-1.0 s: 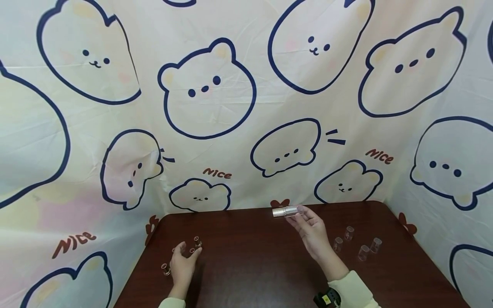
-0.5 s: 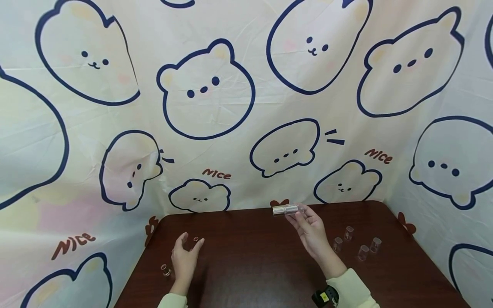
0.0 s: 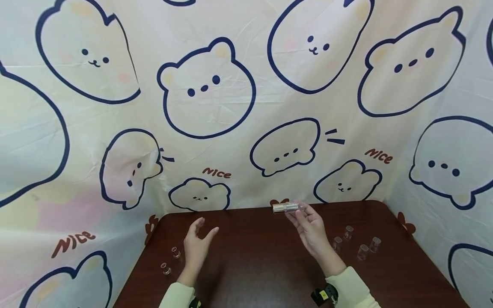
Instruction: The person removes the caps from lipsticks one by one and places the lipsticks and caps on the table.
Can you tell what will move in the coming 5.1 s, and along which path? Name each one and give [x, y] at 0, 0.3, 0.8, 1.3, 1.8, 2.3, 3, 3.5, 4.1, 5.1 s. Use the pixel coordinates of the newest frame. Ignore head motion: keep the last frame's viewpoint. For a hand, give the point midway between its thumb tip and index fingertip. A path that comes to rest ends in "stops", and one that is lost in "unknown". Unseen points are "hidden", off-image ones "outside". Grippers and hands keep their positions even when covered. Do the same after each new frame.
silver lipstick tube: [283, 208] [282, 208] [282, 208] [281, 209] [280, 209] [279, 209] [278, 211] [278, 212] [277, 213] [260, 211]
clear lipstick cap: [292, 207] [291, 207] [291, 207] [290, 208] [288, 208] [287, 209] [287, 210] [286, 211] [286, 211] [311, 207]
left hand: [205, 223] [217, 217] [235, 213] [252, 212] [262, 213] [267, 212] [269, 213] [270, 214] [269, 215] [250, 214]

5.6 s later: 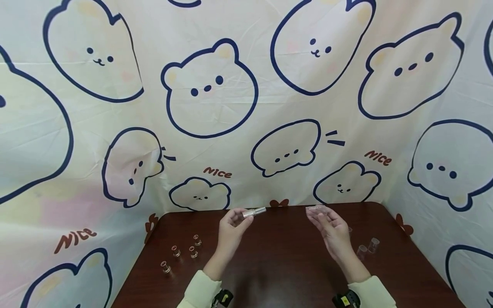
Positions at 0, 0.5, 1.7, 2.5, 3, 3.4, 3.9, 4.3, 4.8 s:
silver lipstick tube: [255, 212] [248, 215] [239, 227] [234, 233] [233, 235] [232, 239] [227, 242] [225, 244] [224, 246]
clear lipstick cap: [313, 210] [315, 218] [313, 236] [315, 245] [315, 250] [317, 252] [318, 257] stops
left hand: [245, 214] [241, 215] [234, 231] [229, 237] [229, 239] [228, 243] [225, 245] [222, 248] [221, 249]
right hand: [311, 210] [314, 217] [312, 234] [311, 242] [312, 248] [312, 253] [312, 259] stops

